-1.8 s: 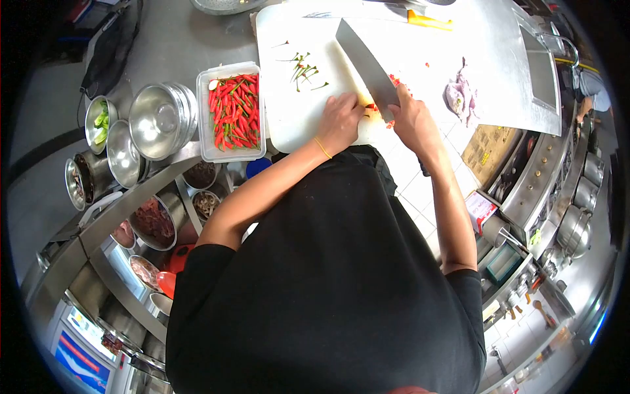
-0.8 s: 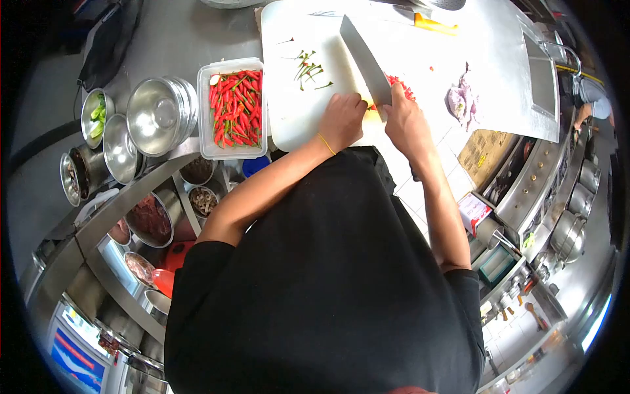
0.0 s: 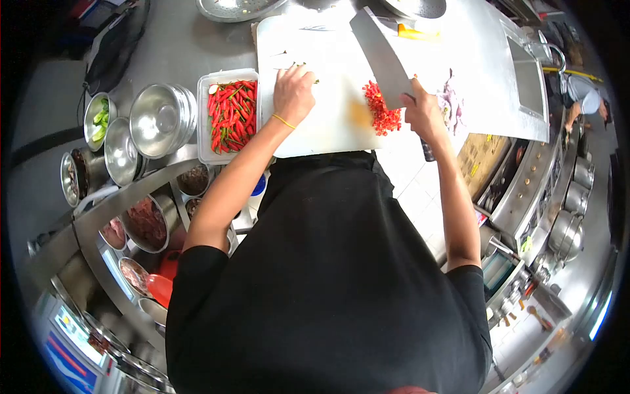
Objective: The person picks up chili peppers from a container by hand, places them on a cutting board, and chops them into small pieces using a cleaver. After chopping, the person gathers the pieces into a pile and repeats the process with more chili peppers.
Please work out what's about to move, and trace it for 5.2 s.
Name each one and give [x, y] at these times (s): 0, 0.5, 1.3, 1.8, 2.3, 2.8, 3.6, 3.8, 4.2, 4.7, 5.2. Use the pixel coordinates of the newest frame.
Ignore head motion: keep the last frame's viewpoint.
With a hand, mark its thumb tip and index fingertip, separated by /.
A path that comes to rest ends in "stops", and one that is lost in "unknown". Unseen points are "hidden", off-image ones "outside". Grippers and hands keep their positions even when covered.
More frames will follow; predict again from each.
steel cleaver with dark handle: [390, 73] [384, 117] [381, 115] [393, 109] [401, 110] [401, 111] [371, 89] [365, 85] [368, 89] [361, 83] [360, 88]
red chili pepper: hidden hidden [244, 118] [332, 126] [332, 126] [332, 126] [361, 118] stops
left hand: [309, 79]/[311, 80] [199, 150]/[197, 143] [244, 118]/[241, 115] [298, 103]/[297, 98] [252, 85]/[246, 91] [305, 97]/[308, 91] [353, 119]/[357, 114] [353, 120]/[357, 116] [353, 119]/[357, 116] [354, 120]/[358, 119] [349, 125]/[355, 122]
right hand: [404, 94]/[408, 79] [409, 131]/[406, 119] [396, 137]/[398, 134] [407, 132]/[409, 132] [418, 135]/[418, 132] [416, 133]/[416, 130] [385, 111]/[391, 102] [381, 110]/[388, 100] [380, 111]/[387, 100] [374, 106]/[383, 96] [376, 112]/[382, 105]

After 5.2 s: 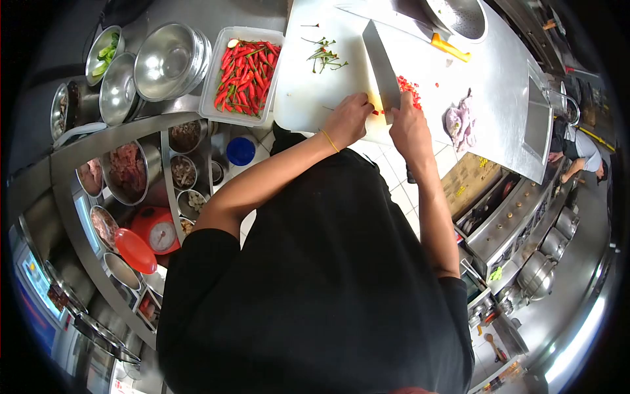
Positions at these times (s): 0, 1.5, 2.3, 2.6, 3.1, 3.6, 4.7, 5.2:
right hand: [395, 107]/[403, 102] [383, 106]/[393, 100] [405, 110]/[413, 104] [395, 104]/[403, 97] [395, 105]/[405, 99] [388, 99]/[399, 92] [391, 98]/[400, 91] [382, 104]/[392, 98]

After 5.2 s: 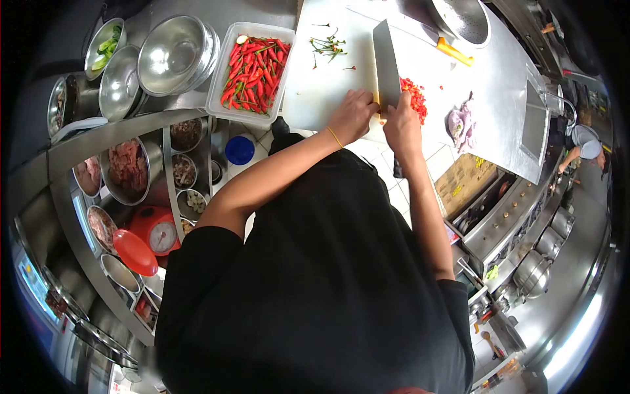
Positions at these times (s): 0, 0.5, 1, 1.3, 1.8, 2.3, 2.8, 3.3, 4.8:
steel cleaver with dark handle: [388, 77] [390, 83] [389, 77] [409, 77] [413, 88] [404, 88] [403, 87] [403, 87] [402, 77]
red chili pepper: hidden hidden hidden hidden [240, 83] [251, 73] [353, 112] [353, 112] [385, 114]
red chili pepper: hidden hidden hidden hidden hidden hidden hidden [258, 50] [389, 111]
left hand: [366, 112]/[373, 111] [366, 111]/[374, 109] [367, 111]/[376, 109] [343, 65]/[351, 63] [236, 87]/[240, 79] [249, 80]/[252, 77] [277, 76]/[290, 68] [249, 60]/[253, 58] [385, 109]/[393, 105]
right hand: [391, 106]/[401, 100] [392, 105]/[401, 98] [391, 101]/[400, 95] [417, 96]/[421, 90] [421, 110]/[421, 104] [415, 111]/[416, 98] [413, 109]/[416, 97] [413, 110]/[417, 98] [412, 101]/[418, 94]

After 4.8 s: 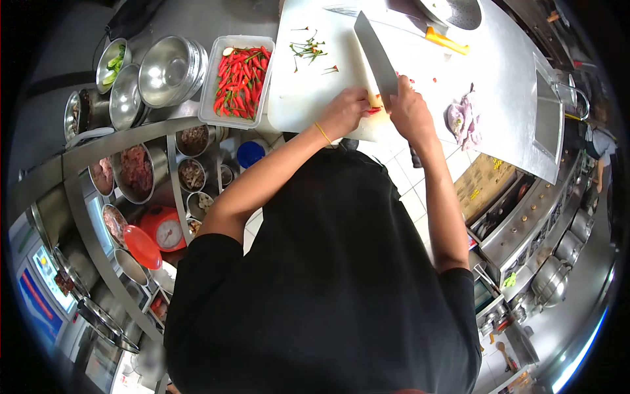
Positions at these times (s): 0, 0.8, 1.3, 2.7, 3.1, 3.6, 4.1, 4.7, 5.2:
steel cleaver with dark handle: [381, 71] [378, 70] [377, 79] [371, 72] [374, 88] [375, 75] [374, 74] [381, 82] [376, 81]
red chili pepper: [371, 111] [373, 110] [372, 110] [366, 113] [363, 113] [352, 107] [351, 107] [363, 109] [371, 108]
left hand: [370, 106]/[377, 100] [364, 106]/[369, 106] [357, 108]/[364, 106] [355, 110]/[361, 109] [354, 107]/[355, 107] [340, 109]/[349, 106] [338, 103]/[346, 102] [351, 103]/[355, 104] [357, 107]/[365, 105]
right hand: [394, 94]/[400, 86] [388, 95]/[397, 87] [387, 109]/[395, 101] [378, 100]/[387, 92] [380, 117]/[390, 106] [384, 102]/[394, 91] [385, 99]/[393, 89] [396, 106]/[404, 92] [384, 108]/[392, 99]

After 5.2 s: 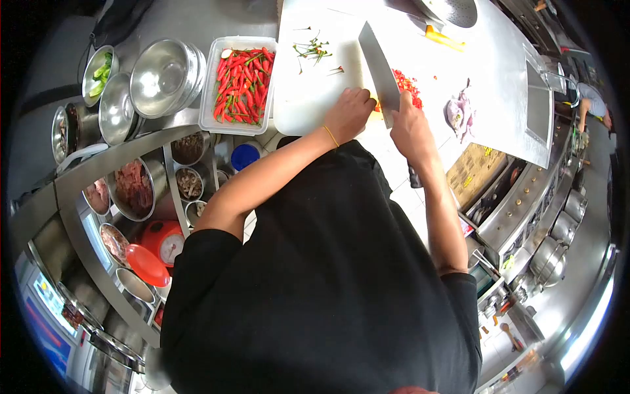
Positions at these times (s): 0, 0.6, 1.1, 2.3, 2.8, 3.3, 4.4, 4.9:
steel cleaver with dark handle: [384, 83] [380, 76] [401, 73] [394, 88] stops
red chili pepper: hidden hidden hidden [230, 91] [360, 112] stops
red chili pepper: hidden hidden hidden hidden hidden [230, 73] [227, 75] [351, 108]
left hand: [364, 108]/[372, 106] [364, 109]/[374, 104] [331, 65]/[336, 64] [225, 106]/[227, 98] [350, 105]/[346, 99] [222, 83]/[227, 72] [219, 77]/[217, 67] [350, 121]/[358, 115]
right hand: [393, 109]/[400, 100] [389, 104]/[397, 96] [414, 96]/[418, 85] [407, 113]/[411, 101] [407, 111]/[411, 102] [406, 111]/[413, 97] [409, 112]/[413, 100] [407, 110]/[414, 103]

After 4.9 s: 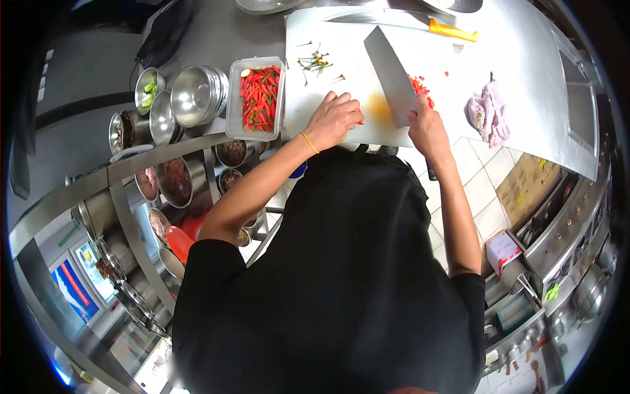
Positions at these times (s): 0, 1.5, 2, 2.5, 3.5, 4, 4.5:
red chili pepper: [359, 122] [359, 122] [359, 122] [373, 111] [375, 112] [384, 116] [386, 117]
red chili pepper: [356, 113] [371, 106] [371, 106] [377, 106] [374, 107] [382, 113] [381, 113]
thin red chili pepper: hidden [281, 88] [367, 98] [375, 99] [374, 103] [382, 107] [376, 102]
left hand: [352, 125]/[359, 119] [276, 93]/[276, 82] [363, 104]/[365, 95] [370, 109]/[372, 102] [371, 116]/[374, 100] [379, 115]/[383, 105] [369, 104]/[374, 98]

